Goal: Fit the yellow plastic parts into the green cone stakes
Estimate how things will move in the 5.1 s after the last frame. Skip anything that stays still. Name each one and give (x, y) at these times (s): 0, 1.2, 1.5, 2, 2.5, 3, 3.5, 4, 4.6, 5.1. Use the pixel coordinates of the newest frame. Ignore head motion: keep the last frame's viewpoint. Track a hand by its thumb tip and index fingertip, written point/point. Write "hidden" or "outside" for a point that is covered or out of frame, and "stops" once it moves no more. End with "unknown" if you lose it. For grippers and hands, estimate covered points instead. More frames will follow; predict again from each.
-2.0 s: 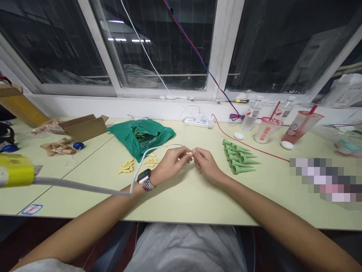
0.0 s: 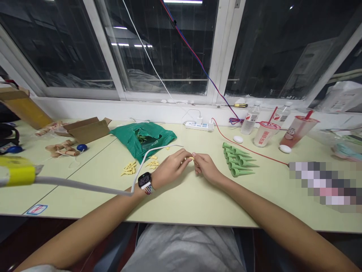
yellow plastic pin: (190, 159) (190, 157) (187, 157) (187, 158) (187, 156) (162, 163) (127, 160) hidden hidden hidden
small yellow plastic cap: (192, 159) (193, 156) (191, 157) (192, 157) (194, 155) (187, 160) (158, 158) (156, 158) hidden hidden
left hand: (191, 159)/(194, 161) (192, 154)/(188, 160) (187, 149)/(183, 165) (187, 151)/(183, 166) (186, 150)/(180, 166) (164, 158)/(158, 166) (131, 159)/(127, 161) (131, 160)/(129, 163) (138, 164)/(138, 162) (138, 166)/(140, 166)
right hand: (192, 152)/(199, 165) (192, 158)/(193, 161) (191, 160)/(191, 160) (192, 160)/(191, 160) (193, 157)/(194, 158) (187, 162)/(188, 163) (157, 160)/(158, 160) (155, 160)/(158, 161) (158, 157)/(158, 162) (177, 148)/(169, 146)

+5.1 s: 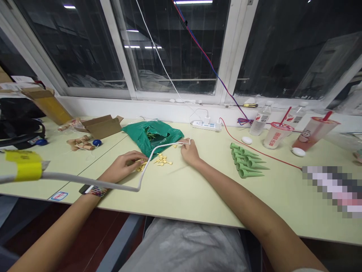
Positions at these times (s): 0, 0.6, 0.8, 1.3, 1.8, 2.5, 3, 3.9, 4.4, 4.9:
yellow plastic pin: hidden hidden (167, 163) (195, 147) (195, 155) hidden hidden hidden (194, 156) (191, 156)
small yellow plastic cap: (175, 147) (176, 149) (180, 150) (199, 148) (197, 154) hidden hidden hidden (196, 155) (194, 155)
left hand: (147, 161)/(148, 162) (149, 162)/(151, 161) (166, 165)/(168, 162) (197, 152)/(196, 149) (199, 157)/(198, 157) (197, 155)/(197, 157) (201, 154)/(195, 161) (195, 155)/(194, 159) (198, 152)/(193, 160) (195, 152)/(190, 161)
right hand: (184, 146)/(176, 144) (178, 151)/(174, 150) (181, 151)/(178, 151) (198, 148)/(197, 148) (196, 149)/(198, 154) (197, 148)/(200, 161) (197, 149)/(194, 165) (196, 148)/(202, 160) (197, 149)/(198, 161) (194, 152)/(197, 161)

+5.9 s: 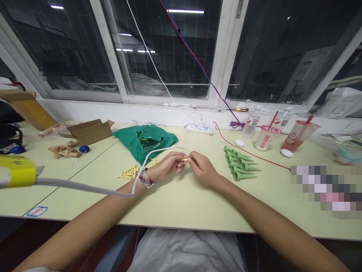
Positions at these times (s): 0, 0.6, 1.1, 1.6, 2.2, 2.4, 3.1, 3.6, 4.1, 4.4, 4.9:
pile of yellow plastic pins: (129, 173) (129, 173) (129, 173) (129, 173) (129, 173) (129, 173) (129, 173) (129, 173) (132, 171) (133, 169) (134, 168)
yellow plastic pin: (184, 159) (184, 158) (184, 158) (186, 158) (186, 158) (187, 156) (188, 163) (123, 166) hidden hidden hidden
small yellow plastic cap: (188, 159) (188, 158) (187, 158) (189, 158) (190, 158) (191, 158) (192, 161) (164, 165) hidden hidden hidden
left hand: (189, 157)/(183, 162) (189, 154)/(182, 160) (189, 154)/(183, 161) (189, 155)/(184, 162) (189, 154)/(183, 165) (189, 154)/(184, 165) (188, 163)/(181, 171) (124, 166)/(124, 168) (128, 167)/(132, 162) (142, 172)/(140, 162) (141, 169)/(140, 166)
right hand: (189, 159)/(190, 164) (188, 155)/(189, 159) (188, 154)/(190, 161) (187, 159)/(189, 157) (188, 158)/(191, 157) (190, 157)/(192, 157) (192, 158)/(193, 157) (165, 166)/(164, 167) (155, 163)/(156, 165) (158, 160)/(157, 160) (145, 167)/(146, 163)

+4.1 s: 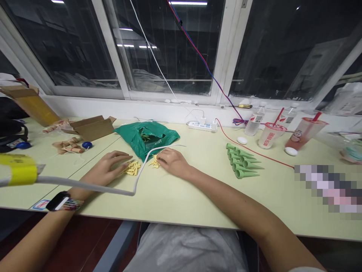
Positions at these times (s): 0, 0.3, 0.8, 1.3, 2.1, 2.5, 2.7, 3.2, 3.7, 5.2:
pile of yellow plastic pins: (133, 167) (135, 166) (136, 164) hidden hidden hidden (170, 156) (175, 154) (176, 152) (175, 150)
left hand: (130, 164)/(134, 159) (144, 168)/(141, 158) (143, 165)/(142, 162) (147, 175)/(148, 174) (177, 162)/(177, 165) (181, 149)/(181, 151) (168, 138)/(171, 139) (178, 158)/(182, 150) (183, 151)/(183, 153) (181, 150)/(181, 152)
right hand: (157, 160)/(157, 162) (159, 157)/(158, 157) (147, 163)/(148, 160) (160, 164)/(158, 167) (181, 156)/(179, 158) (187, 151)/(185, 154) (187, 151)/(185, 154) (189, 151)/(187, 153) (189, 150)/(188, 152) (189, 150)/(188, 155)

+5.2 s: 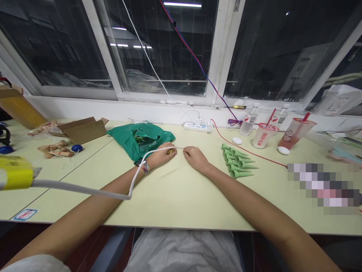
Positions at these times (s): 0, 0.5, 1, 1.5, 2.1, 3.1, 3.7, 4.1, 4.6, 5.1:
pile of yellow plastic pins: (170, 152) (167, 151) (166, 152) (164, 153) (158, 155) stops
green cone stake: (239, 174) (239, 174) (239, 174) (239, 174) (237, 174) (194, 157) (188, 157) (188, 157) (194, 159) (191, 165)
left hand: (177, 152)/(177, 154) (175, 150)/(173, 154) (174, 149)/(174, 152) (184, 155)/(186, 153) (186, 160)/(196, 147) (194, 167)/(194, 163) (193, 162)/(194, 150) (191, 160)/(194, 154) (194, 162)/(194, 156) (191, 165)/(193, 159)
right hand: (185, 152)/(184, 157) (184, 153)/(182, 157) (203, 154)/(199, 153) (251, 167)/(245, 162) (247, 167)/(241, 163) (203, 160)/(197, 153) (195, 160)/(194, 153) (195, 162)/(196, 160) (197, 161)/(198, 161) (195, 164)/(195, 167)

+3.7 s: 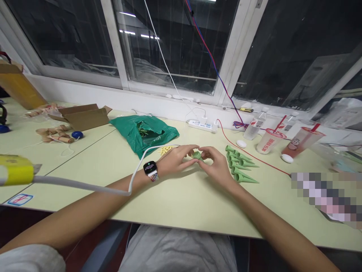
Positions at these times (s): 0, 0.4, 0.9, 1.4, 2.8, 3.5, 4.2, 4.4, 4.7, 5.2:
green cone stake: (197, 156) (197, 155) (203, 159) (199, 164) (164, 135) (164, 138) (166, 140) (165, 140) (169, 142) (177, 149)
left hand: (197, 160)/(199, 149) (195, 159)/(199, 153) (198, 161)/(198, 155) (195, 164)/(197, 158) (167, 133)/(163, 129) (166, 134)/(164, 130) (167, 138)/(165, 133) (169, 138)/(166, 134) (170, 141)/(169, 137) (180, 152)/(178, 144)
right hand: (199, 159)/(198, 152) (199, 161)/(200, 159) (202, 160)/(202, 160) (199, 163)/(199, 166) (166, 154)/(164, 155) (164, 153)/(164, 155) (166, 156)/(163, 158) (166, 156)/(163, 157) (175, 151)/(174, 150) (182, 148)/(181, 148)

